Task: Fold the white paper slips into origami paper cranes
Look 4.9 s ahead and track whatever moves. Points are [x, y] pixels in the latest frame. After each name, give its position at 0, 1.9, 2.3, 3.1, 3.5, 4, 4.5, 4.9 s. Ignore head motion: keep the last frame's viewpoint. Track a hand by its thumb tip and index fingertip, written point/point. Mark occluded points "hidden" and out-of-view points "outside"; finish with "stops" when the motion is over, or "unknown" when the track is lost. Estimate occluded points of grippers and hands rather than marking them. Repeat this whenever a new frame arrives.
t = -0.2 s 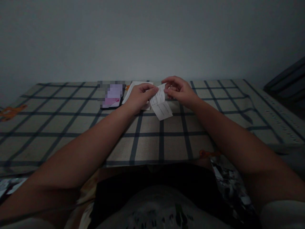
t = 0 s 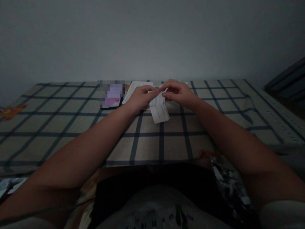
right hand: [162, 95]/[159, 91] [162, 95]/[165, 95] [162, 94]/[163, 95] [163, 94]/[166, 97] [162, 96]/[162, 96] [162, 96]/[165, 98] stops

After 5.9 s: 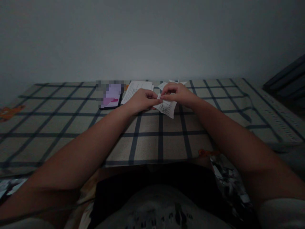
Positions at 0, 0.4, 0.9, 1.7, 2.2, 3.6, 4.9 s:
left hand: [164, 102]/[159, 103] [162, 97]/[161, 93] [160, 97]/[157, 98] [159, 98]/[155, 100] [159, 98]/[156, 100] [160, 100]/[158, 100] [161, 95]/[159, 94]

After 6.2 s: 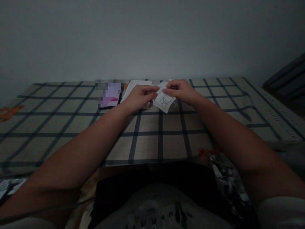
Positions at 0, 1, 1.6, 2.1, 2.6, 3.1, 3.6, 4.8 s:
folded white printed paper slip: [164, 100] [164, 101] [168, 95] [167, 92] [166, 97] [163, 101] [163, 102] [165, 93]
left hand: [159, 95]/[162, 91] [162, 98]/[159, 101] [161, 95]/[163, 89] [162, 94]/[163, 89] [157, 91]/[161, 87] [161, 102]/[160, 101] [161, 103]/[158, 104] [162, 96]/[163, 89]
right hand: [162, 92]/[165, 92] [161, 94]/[164, 94] [163, 86]/[169, 88] [163, 85]/[169, 87] [162, 89]/[168, 90] [161, 95]/[166, 96] [161, 98]/[165, 99] [164, 87]/[168, 88]

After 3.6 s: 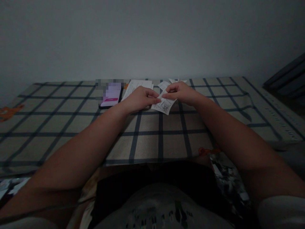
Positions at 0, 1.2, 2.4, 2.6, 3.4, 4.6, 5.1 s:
folded white printed paper slip: [163, 102] [166, 92] [165, 93] [163, 94] [164, 96] [151, 76] [153, 86]
left hand: [162, 103]/[158, 104] [162, 96]/[163, 89] [159, 96]/[159, 94] [159, 97]/[158, 94] [157, 95]/[156, 92] [149, 80]/[143, 77] [159, 95]/[154, 84]
right hand: [162, 98]/[165, 99] [164, 87]/[169, 88] [164, 85]/[167, 89] [162, 87]/[166, 90] [164, 92]/[164, 91] [164, 79]/[166, 88] [157, 97]/[158, 91]

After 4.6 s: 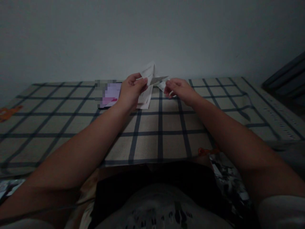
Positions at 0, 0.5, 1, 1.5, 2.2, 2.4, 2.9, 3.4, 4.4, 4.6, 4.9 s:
folded white printed paper slip: [151, 76] [152, 86] [151, 82] [150, 81] [156, 92] [157, 91] [157, 91] [154, 86] stops
left hand: [149, 80]/[142, 77] [158, 95]/[153, 85] [160, 90]/[153, 76] [159, 88]/[151, 72] [156, 87]/[154, 77] [155, 85]/[155, 77] [157, 88]/[153, 76] [157, 88]/[155, 87] stops
right hand: [163, 80]/[165, 88] [156, 98]/[158, 91] [158, 91]/[159, 86] [160, 86]/[157, 86] [159, 90]/[160, 90] [160, 88]/[162, 87] [160, 87]/[163, 89] [160, 86]/[163, 88] [162, 89]/[164, 87] [162, 89]/[164, 89] [159, 90]/[162, 87]

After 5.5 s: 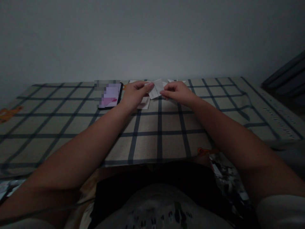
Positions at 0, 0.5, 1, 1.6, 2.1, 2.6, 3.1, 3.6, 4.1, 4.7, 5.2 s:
left hand: [155, 82]/[152, 88] [159, 89]/[156, 90] [160, 94]/[155, 95] [153, 83]/[149, 92] [160, 89]/[156, 90] [161, 91]/[154, 93] [159, 91]/[155, 96] [156, 93]/[154, 94] [159, 95]/[156, 93] [159, 96]/[155, 97] [153, 92]/[153, 85]
right hand: [159, 93]/[164, 96] [158, 94]/[163, 98] [158, 98]/[164, 101] [157, 97]/[164, 100] [157, 94]/[163, 99] [156, 94]/[162, 102] [158, 91]/[164, 99] [159, 90]/[163, 97] [160, 88]/[164, 96] [159, 87]/[161, 91] [157, 98]/[156, 91]

